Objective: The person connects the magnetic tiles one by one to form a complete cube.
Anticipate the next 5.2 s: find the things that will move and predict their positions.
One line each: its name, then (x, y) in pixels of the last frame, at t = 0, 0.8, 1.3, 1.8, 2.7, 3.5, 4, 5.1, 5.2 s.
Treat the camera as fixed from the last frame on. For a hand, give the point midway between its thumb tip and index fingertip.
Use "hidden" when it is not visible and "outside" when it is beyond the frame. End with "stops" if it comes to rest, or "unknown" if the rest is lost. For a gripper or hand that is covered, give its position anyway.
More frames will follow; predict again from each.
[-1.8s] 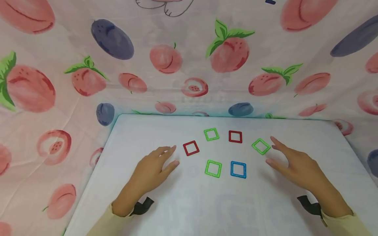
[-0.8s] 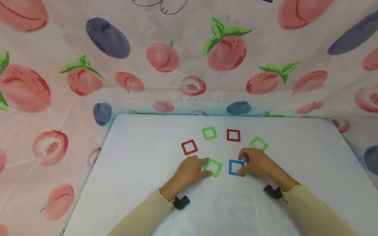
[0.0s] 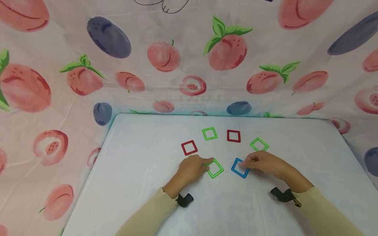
blue square magnetic tile: (240, 168) (234, 160) (226, 158) (223, 159) (221, 161) (216, 159) (215, 159) stops
left hand: (212, 163) (213, 165) (213, 165) (213, 165) (213, 165) (211, 154) (212, 161) stops
right hand: (245, 167) (236, 161) (229, 160) (225, 161) (227, 164) (221, 161) (220, 156) (265, 140) (265, 141)

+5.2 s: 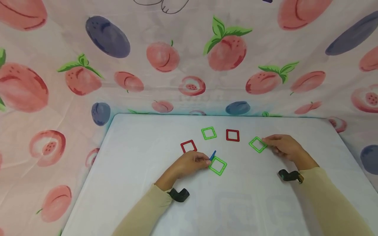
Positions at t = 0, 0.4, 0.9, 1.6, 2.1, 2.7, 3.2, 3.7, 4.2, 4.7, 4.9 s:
green square magnetic tile: (258, 144) (257, 146) (256, 146) (233, 151) (225, 152) (222, 155) (221, 156) (222, 156) (218, 154) stops
right hand: (263, 141) (262, 145) (260, 146) (237, 153) (227, 153) (224, 156) (224, 158) (225, 155) stops

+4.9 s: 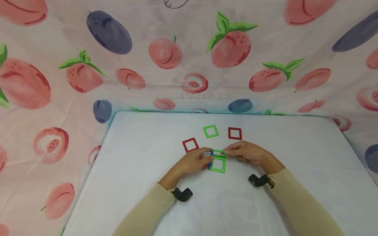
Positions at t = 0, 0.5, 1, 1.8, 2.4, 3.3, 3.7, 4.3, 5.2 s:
red square magnetic tile: (235, 133) (235, 133) (235, 133) (235, 133) (235, 133) (235, 133) (236, 129) (242, 140) (236, 155)
right hand: (225, 153) (225, 153) (223, 153) (242, 131) (238, 134) (240, 133) (239, 132) (246, 140) (237, 155)

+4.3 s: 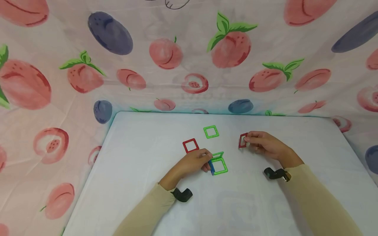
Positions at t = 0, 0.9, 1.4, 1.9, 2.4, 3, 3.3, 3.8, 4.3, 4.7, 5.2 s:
red square magnetic tile: (243, 140) (237, 155) (231, 159) (228, 159) stops
right hand: (246, 140) (237, 155) (234, 157) (230, 159) (228, 160) (228, 157) (228, 159) (227, 165) stops

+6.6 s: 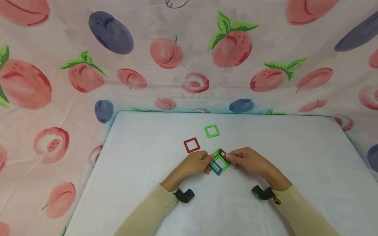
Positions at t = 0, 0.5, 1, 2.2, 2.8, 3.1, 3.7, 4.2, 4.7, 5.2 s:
red square magnetic tile: (224, 155) (224, 154) (222, 152) (218, 150) stops
green square magnetic tile: (212, 131) (212, 131) (212, 131) (212, 131) (212, 131) (214, 134) (221, 137) (231, 142) (231, 156) (228, 157)
left hand: (214, 161) (214, 163) (215, 159) (215, 152) stops
right hand: (226, 158) (226, 155) (226, 151) (220, 133) (214, 130) (216, 134) (223, 133) (232, 144) (233, 158) (229, 160)

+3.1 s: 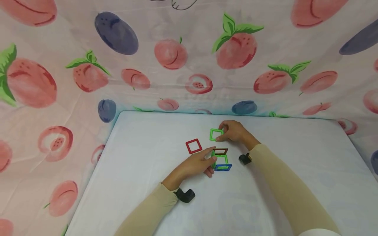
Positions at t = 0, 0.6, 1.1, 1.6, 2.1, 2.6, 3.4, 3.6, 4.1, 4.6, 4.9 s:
green square magnetic tile: (217, 135) (224, 138) (234, 144) (233, 157) (231, 159) stops
right hand: (218, 135) (225, 134) (234, 146) (235, 160) (231, 161) (229, 161) (229, 158) (231, 154) (229, 159) stops

